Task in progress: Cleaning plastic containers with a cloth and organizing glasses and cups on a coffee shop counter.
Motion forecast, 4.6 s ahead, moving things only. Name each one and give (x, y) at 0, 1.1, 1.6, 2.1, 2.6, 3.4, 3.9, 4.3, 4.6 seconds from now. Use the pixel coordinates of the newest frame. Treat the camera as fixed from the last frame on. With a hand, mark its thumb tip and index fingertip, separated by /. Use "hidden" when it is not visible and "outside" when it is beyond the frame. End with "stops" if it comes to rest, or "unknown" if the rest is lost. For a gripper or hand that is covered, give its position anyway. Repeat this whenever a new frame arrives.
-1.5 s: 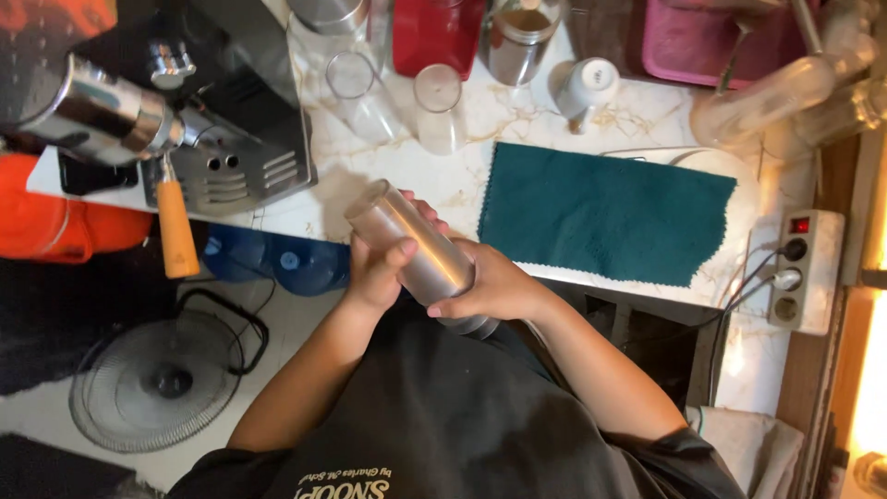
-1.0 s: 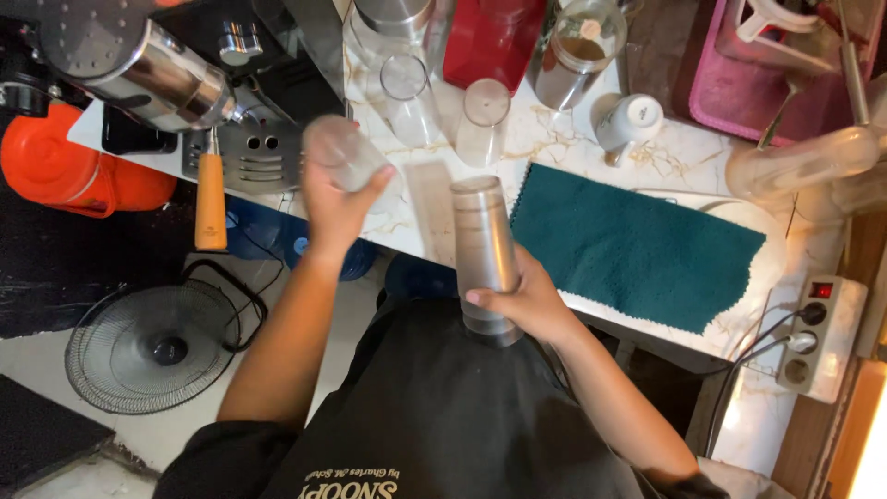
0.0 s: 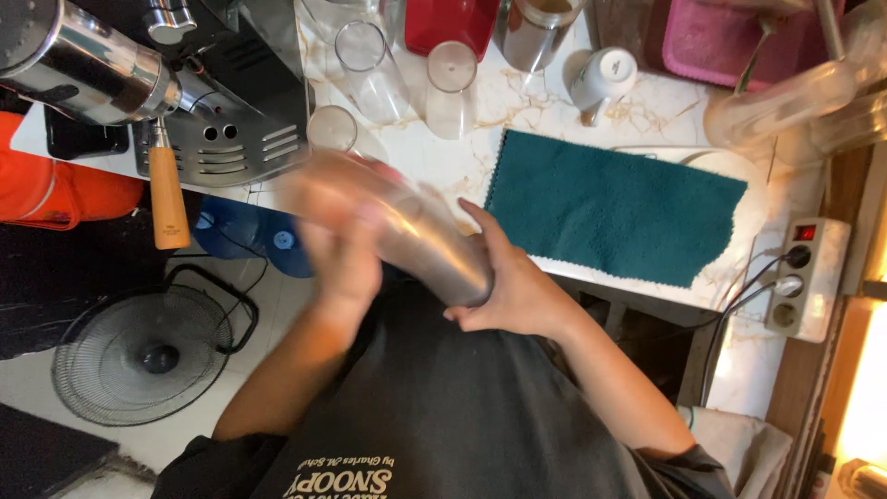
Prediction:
translucent plastic cup: (346, 198) (487, 193) stops
translucent plastic cup: hidden (443, 251) (298, 233) (366, 208) (346, 175) hidden hidden hidden hidden
translucent plastic cup: hidden hidden hidden hidden hidden hidden hidden (485, 421) (395, 317)
translucent plastic cup: (446, 261) (476, 291) (466, 262) (552, 171) (527, 208) (508, 329) (475, 353) outside outside
left hand: (380, 216)/(362, 173) (467, 296)/(451, 202) (299, 257)/(281, 186) (401, 220)/(349, 176) (385, 197)/(313, 165) unknown
right hand: (454, 318)/(462, 207) (473, 342)/(476, 235) (474, 329)/(481, 240) (515, 223)/(567, 162) (494, 257)/(537, 191) (453, 344)/(467, 285) (431, 423)/(478, 363) (426, 464)/(504, 449) (447, 450)/(517, 441)

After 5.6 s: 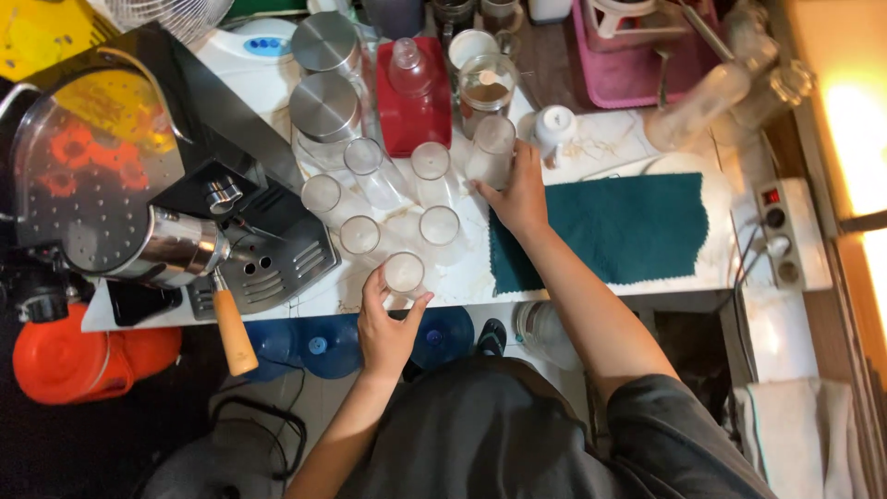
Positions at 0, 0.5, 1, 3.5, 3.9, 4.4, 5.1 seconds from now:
translucent plastic cup: (403, 279) (428, 252) stops
translucent plastic cup: (491, 152) (491, 133) stops
teal cleaning cloth: (603, 230) (603, 230) (576, 205) (448, 424) (445, 437) (484, 402) (482, 395)
chrome espresso machine knob: hidden hidden hidden hidden (154, 223) (175, 210) (150, 212)
left hand: (429, 296)/(381, 263) (423, 289)/(381, 269) (408, 277)/(398, 300) (196, 261)/(106, 238) (225, 253)/(152, 221) (191, 228)/(160, 218) (160, 214)/(108, 212)
right hand: (473, 185)/(507, 141) (548, 191)/(561, 164) (637, 193)/(674, 187) (394, 413)/(398, 409) (384, 401)/(387, 397) (453, 358)/(455, 355) (470, 364)/(473, 361)

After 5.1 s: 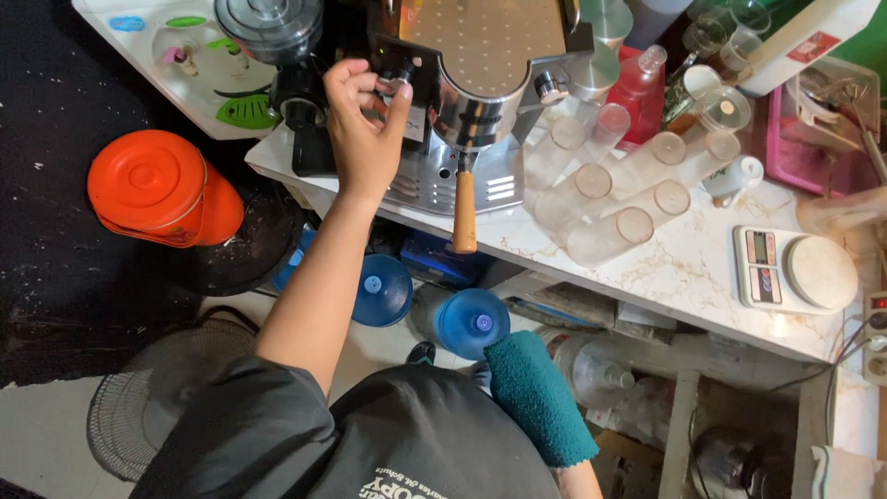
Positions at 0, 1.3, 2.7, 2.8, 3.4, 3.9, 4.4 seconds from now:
teal cleaning cloth: (539, 396) (514, 392) (538, 403) stops
chrome espresso machine knob: (389, 83) (421, 74) (392, 81) (391, 84) (384, 92) (383, 92) (392, 76)
left hand: (406, 89)/(364, 63) outside (412, 87)/(400, 117) (411, 86)/(404, 119) (405, 88)/(403, 117) (404, 90)/(393, 115) (411, 88)/(389, 105)
right hand: (544, 362)/(547, 360) (473, 367)/(479, 367) (497, 382)/(497, 373) (497, 382)/(497, 372) (494, 381)/(495, 369) stops

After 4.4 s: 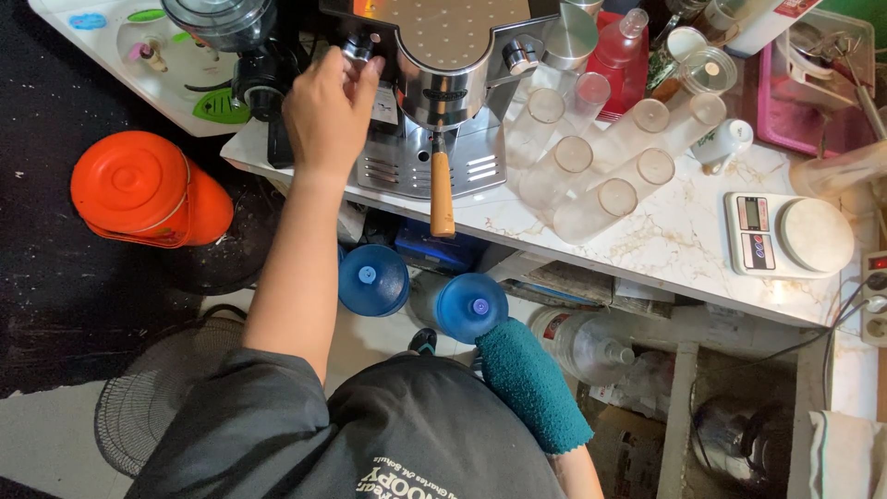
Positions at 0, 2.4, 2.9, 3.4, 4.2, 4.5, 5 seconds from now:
translucent plastic cup: (596, 209) (690, 372) (599, 287) (638, 367) (601, 493) (527, 461) (527, 429)
teal cleaning cloth: (532, 384) outside (662, 443) (648, 406) outside (553, 486) outside
left hand: (378, 61)/(357, 81) (671, 322)/(675, 319) (630, 276)/(626, 287) (649, 369)/(647, 343) outside unknown
right hand: (488, 355)/(485, 345) (675, 469)/(688, 443) unknown

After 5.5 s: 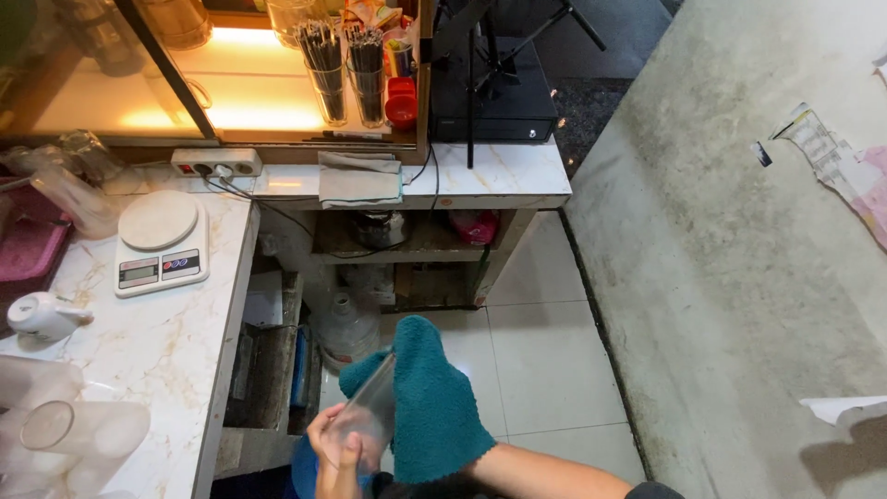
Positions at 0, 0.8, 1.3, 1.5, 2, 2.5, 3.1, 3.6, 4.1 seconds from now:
translucent plastic cup: (369, 412) (398, 489) (370, 469) (354, 463) (347, 459) (365, 430) (391, 377) (430, 330) (403, 296)
teal cleaning cloth: (432, 402) (436, 455) (407, 447) (399, 463) (380, 465) (399, 439) (410, 389) (436, 339) (408, 308)
left hand: (351, 431)/(340, 408) (400, 496)/(380, 438) (377, 461)/(362, 428) (359, 444)/(354, 417) (342, 430)/(344, 405) (340, 434)/(341, 403) (397, 401)/(370, 373) (411, 345)/(397, 328) (436, 317)/(399, 293)
right hand: (403, 468)/(401, 435) (414, 472)/(398, 443) (400, 464)/(376, 420) outside/(393, 451) (403, 496)/(384, 468) (407, 443)/(373, 395) (428, 387)/(403, 337) (458, 359)/(453, 315) (439, 330)/(416, 273)

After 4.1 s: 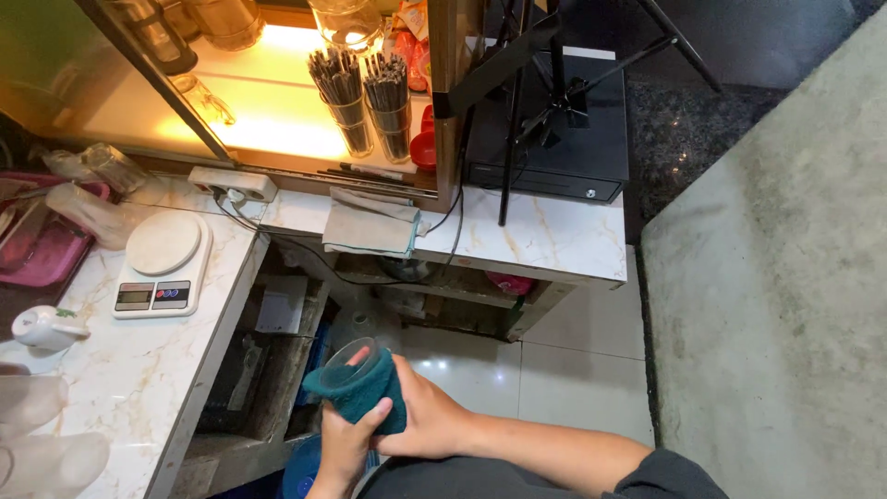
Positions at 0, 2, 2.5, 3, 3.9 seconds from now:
translucent plastic cup: (359, 377) (396, 402) (425, 403) (452, 370) (261, 413)
teal cleaning cloth: (360, 392) hidden (414, 425) (403, 420) outside
right hand: (377, 439)/(377, 356) (403, 414)/(363, 386) (427, 383)/(399, 374) (469, 326)/(453, 324) (299, 442)/(276, 395)

